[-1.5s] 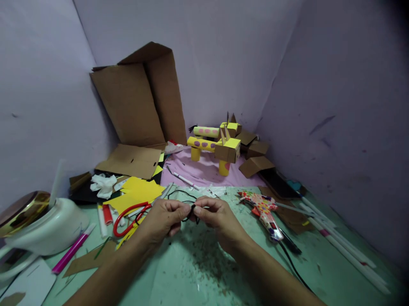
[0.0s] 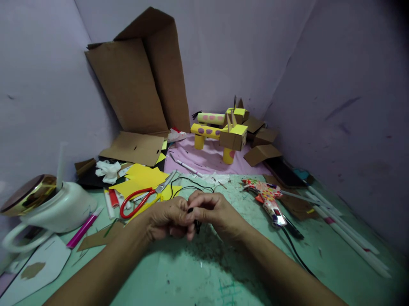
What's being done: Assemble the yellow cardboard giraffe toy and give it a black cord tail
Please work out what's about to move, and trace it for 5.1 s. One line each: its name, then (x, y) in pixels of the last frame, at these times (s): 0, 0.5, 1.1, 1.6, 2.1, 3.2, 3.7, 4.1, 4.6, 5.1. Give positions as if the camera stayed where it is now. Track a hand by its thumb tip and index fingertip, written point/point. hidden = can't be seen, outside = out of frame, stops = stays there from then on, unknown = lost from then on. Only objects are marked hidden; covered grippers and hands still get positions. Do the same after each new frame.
black cord tassel: (195, 220) (198, 210) (194, 208) (185, 205) (178, 194) (159, 182) (184, 202) (186, 203) stops
long loose black cord: (188, 184) (178, 216) (181, 218) (183, 215) (183, 209) (206, 200) (207, 189) stops
left hand: (196, 218)/(191, 229) (189, 198)/(191, 188) (191, 195)/(187, 205) (186, 175)/(178, 187) (174, 167)/(165, 179) (153, 159)/(143, 169) (182, 175)/(175, 185) (187, 177)/(178, 187) stops
right hand: (189, 213)/(189, 212) (192, 200)/(193, 205) (190, 205)/(191, 215) (188, 204)/(189, 219) (192, 195)/(192, 211) (212, 183)/(209, 186) (187, 202)/(188, 208) (188, 207)/(191, 209) (190, 205)/(189, 205) (194, 207)/(192, 209)

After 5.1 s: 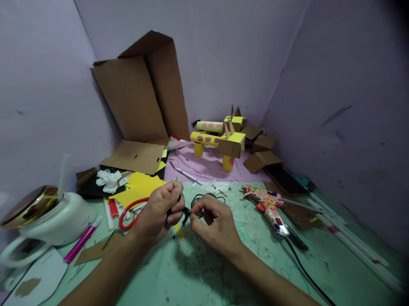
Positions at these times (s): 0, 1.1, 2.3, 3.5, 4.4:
black cord tassel: (186, 214) (186, 211) (189, 208) (201, 202) (203, 201)
left hand: (187, 186)/(178, 197) (186, 186)/(178, 197) (186, 186)/(180, 197) (200, 193)/(200, 204) (194, 204)/(189, 217)
right hand: (194, 217)/(192, 219) (188, 211)/(188, 227) (191, 207)/(187, 214) (208, 195)/(205, 202) (218, 193)/(216, 198)

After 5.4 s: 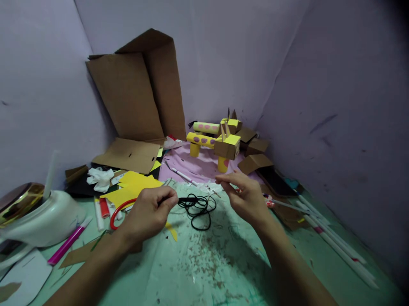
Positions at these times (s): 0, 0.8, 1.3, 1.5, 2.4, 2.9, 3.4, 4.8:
black cord tassel: (188, 201) (187, 199) (188, 199) (188, 199) (185, 204) (184, 208) (188, 207) (183, 227)
left hand: (176, 197)/(171, 210) (177, 194)/(174, 205) (178, 195)/(172, 208) (177, 196)/(171, 208) (174, 198)/(168, 210) (182, 205)/(180, 219) (182, 205)/(186, 207) (187, 216)/(186, 222)
right hand: (222, 183)/(213, 181) (188, 209)/(193, 188) (191, 206)/(197, 185) (194, 204)/(199, 184) (204, 193)/(199, 185) (182, 214)/(176, 206) (189, 208)/(186, 213) (183, 238)/(188, 240)

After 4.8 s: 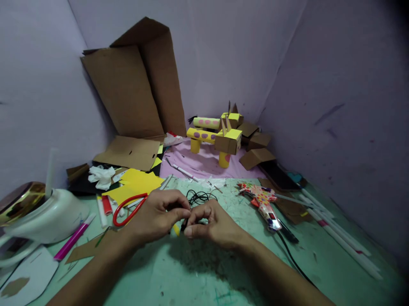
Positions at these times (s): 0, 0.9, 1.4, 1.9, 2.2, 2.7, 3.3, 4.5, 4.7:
black cord tassel: (185, 223) (198, 209) (191, 205) (199, 210) (195, 215) (196, 216) (201, 209) (193, 215) (193, 213)
left hand: (188, 212)/(187, 217) (182, 211)/(189, 215) (190, 202)/(191, 205) (188, 201)/(187, 212) (188, 201)/(187, 212) (188, 202)/(187, 213) (181, 190)/(180, 203) (192, 202)/(184, 206) (192, 204)/(182, 207)
right hand: (185, 234)/(190, 235) (192, 208)/(188, 214) (190, 208)/(193, 213) (193, 204)/(190, 211) (191, 205)/(187, 209) (191, 203)/(189, 208) (196, 194)/(196, 199) (191, 205)/(190, 211) (192, 203)/(190, 207)

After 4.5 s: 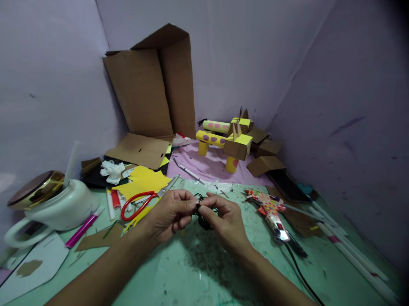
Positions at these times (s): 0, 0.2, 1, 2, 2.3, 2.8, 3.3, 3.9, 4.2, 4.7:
black cord tassel: (201, 216) (202, 214) (212, 209) (233, 188) (233, 187) (230, 187) (231, 186) (231, 186) (234, 188) (222, 193)
scissors with red and yellow handles: (144, 205) (144, 205) (153, 203) (195, 227) (199, 226) (198, 224) (178, 191) (193, 212) (202, 228) (197, 226)
left hand: (202, 203)/(193, 207) (202, 205)/(191, 207) (156, 196)/(160, 191) (212, 240)/(210, 234) (207, 252)/(212, 230) (211, 240)/(212, 227) (167, 209)/(183, 183) (194, 228)/(200, 207) (213, 246)/(215, 237) (213, 233)/(212, 226)
right hand: (200, 206)/(199, 212) (201, 204)/(199, 209) (209, 195)/(209, 200) (235, 177)/(233, 180) (236, 176)/(232, 179) (232, 178)/(230, 179) (236, 176)/(234, 180) (233, 178)/(229, 177) (235, 177)/(234, 179) (222, 186)/(220, 190)

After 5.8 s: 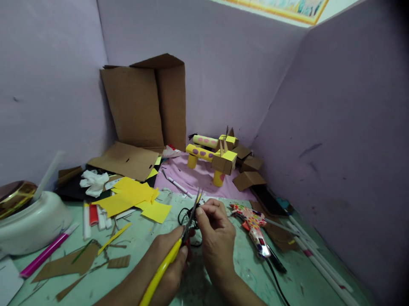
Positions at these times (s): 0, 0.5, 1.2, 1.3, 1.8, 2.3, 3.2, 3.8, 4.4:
black cord tassel: (197, 212) (197, 211) (198, 224) (196, 226) (185, 226) (184, 224) (183, 234) (178, 256) (176, 240)
scissors with red and yellow handles: (180, 242) (181, 243) (135, 208) (136, 208) (129, 212) stops
left hand: (195, 243)/(195, 251) (199, 242)/(193, 260) (134, 208)/(132, 203) (139, 200)/(138, 194) (181, 222)/(183, 217) (186, 227)/(186, 233) (180, 222)/(178, 228) (173, 240)/(175, 244) (173, 225)/(173, 228)
right hand: (199, 208)/(196, 214) (199, 209)/(197, 215) (196, 210)/(195, 210) (192, 215)/(192, 214) (185, 222)/(185, 225) (188, 227)/(184, 226) (193, 212)/(188, 207) (186, 231)/(176, 231) (195, 211)/(191, 210)

